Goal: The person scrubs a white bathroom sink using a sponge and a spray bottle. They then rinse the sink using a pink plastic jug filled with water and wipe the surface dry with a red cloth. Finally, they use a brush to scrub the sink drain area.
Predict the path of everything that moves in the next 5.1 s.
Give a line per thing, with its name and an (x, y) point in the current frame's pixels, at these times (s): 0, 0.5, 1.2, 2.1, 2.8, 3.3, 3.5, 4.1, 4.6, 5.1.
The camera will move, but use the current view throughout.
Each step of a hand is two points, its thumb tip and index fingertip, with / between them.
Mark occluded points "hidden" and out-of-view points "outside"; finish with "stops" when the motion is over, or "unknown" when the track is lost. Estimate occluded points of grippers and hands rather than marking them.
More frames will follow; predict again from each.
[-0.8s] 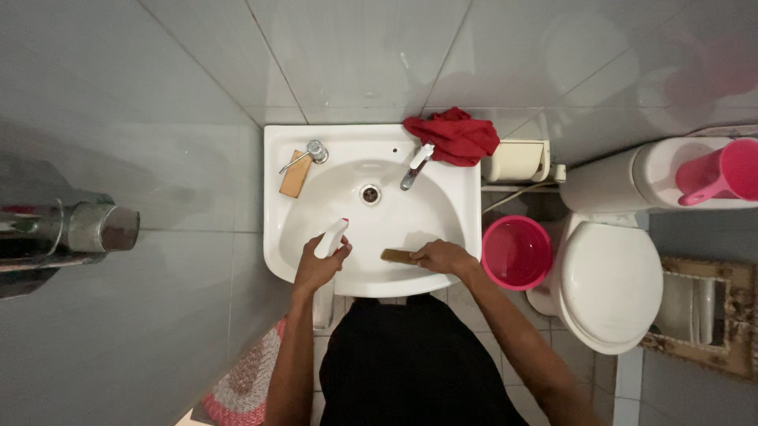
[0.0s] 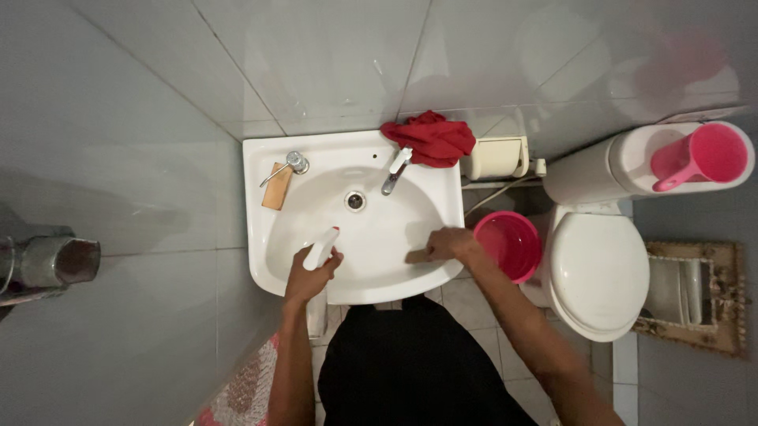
white spray bottle with red nozzle: (319, 253) (315, 253) (315, 255) (318, 263) (326, 265) (339, 269) (342, 268) (343, 266) stops
wooden scrub brush: (424, 254) (387, 277) (399, 270) (413, 265) (398, 275) (438, 241) (420, 205) (420, 206) (416, 200) (415, 190)
left hand: (343, 256)/(338, 260) (339, 253)/(334, 257) (340, 253)/(335, 256) (345, 258)/(338, 255) (349, 260)/(342, 258) (362, 267)/(359, 261) (366, 266)/(363, 260) (362, 268)/(359, 262) (357, 261)/(354, 259) (357, 263)/(352, 256)
right hand: (429, 262)/(430, 255) (398, 280)/(391, 274) (407, 273)/(403, 266) (417, 271)/(415, 264) (408, 274)/(404, 272) (451, 239)/(430, 238) (438, 210)/(424, 204) (435, 221)/(436, 219) (430, 213)/(428, 208) (418, 196)/(413, 190)

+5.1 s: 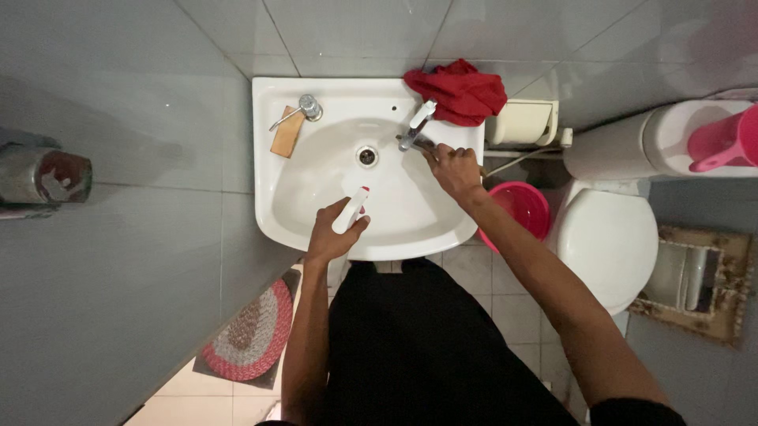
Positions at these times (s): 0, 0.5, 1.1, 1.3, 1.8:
white spray bottle with red nozzle: (347, 215) (346, 212) (330, 204) (322, 204) (318, 205)
wooden scrub brush: (430, 149) (437, 168) (432, 158) (411, 163) (374, 122)
left hand: (365, 217)/(360, 210) (362, 214)/(357, 208) (348, 200)/(340, 196) (340, 198)/(332, 195) (332, 201)/(328, 194)
right hand: (432, 156)/(428, 149) (445, 176)/(439, 174) (445, 181)/(445, 177) (418, 180)/(414, 176) (387, 124)/(392, 123)

